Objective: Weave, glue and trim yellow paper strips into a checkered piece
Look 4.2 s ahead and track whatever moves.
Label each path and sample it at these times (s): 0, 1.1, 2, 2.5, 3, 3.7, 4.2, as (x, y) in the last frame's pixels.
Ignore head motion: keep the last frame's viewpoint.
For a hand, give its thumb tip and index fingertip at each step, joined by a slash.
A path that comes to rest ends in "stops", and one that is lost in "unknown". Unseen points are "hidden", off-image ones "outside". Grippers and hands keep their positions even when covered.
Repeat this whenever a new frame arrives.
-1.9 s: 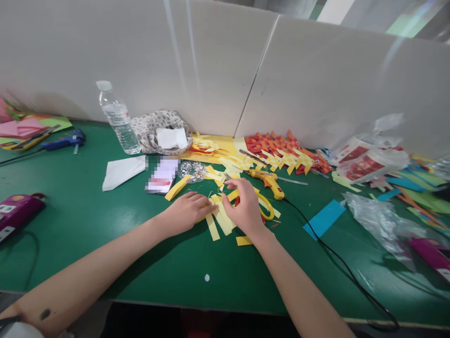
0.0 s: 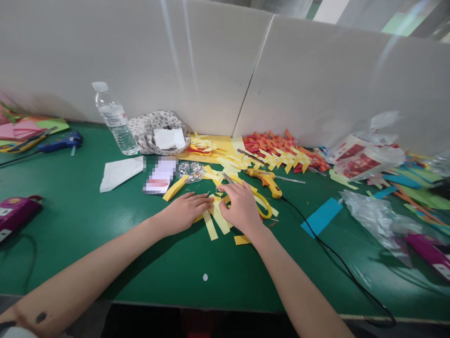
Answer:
yellow-handled scissors: (255, 197) (255, 197) (255, 197) (255, 197) (255, 197) (239, 188) (248, 180)
left hand: (198, 212)/(213, 207) (200, 211)/(214, 207) (198, 211)/(214, 208) (195, 212)/(215, 209) (195, 211)/(215, 204) (199, 211)/(216, 205) (217, 231)/(218, 203)
right hand: (224, 199)/(216, 190) (216, 206)/(225, 211) (224, 202)/(226, 210) (222, 198)/(224, 207) (223, 187)/(222, 199) (235, 188)/(237, 188) (247, 191)/(246, 183)

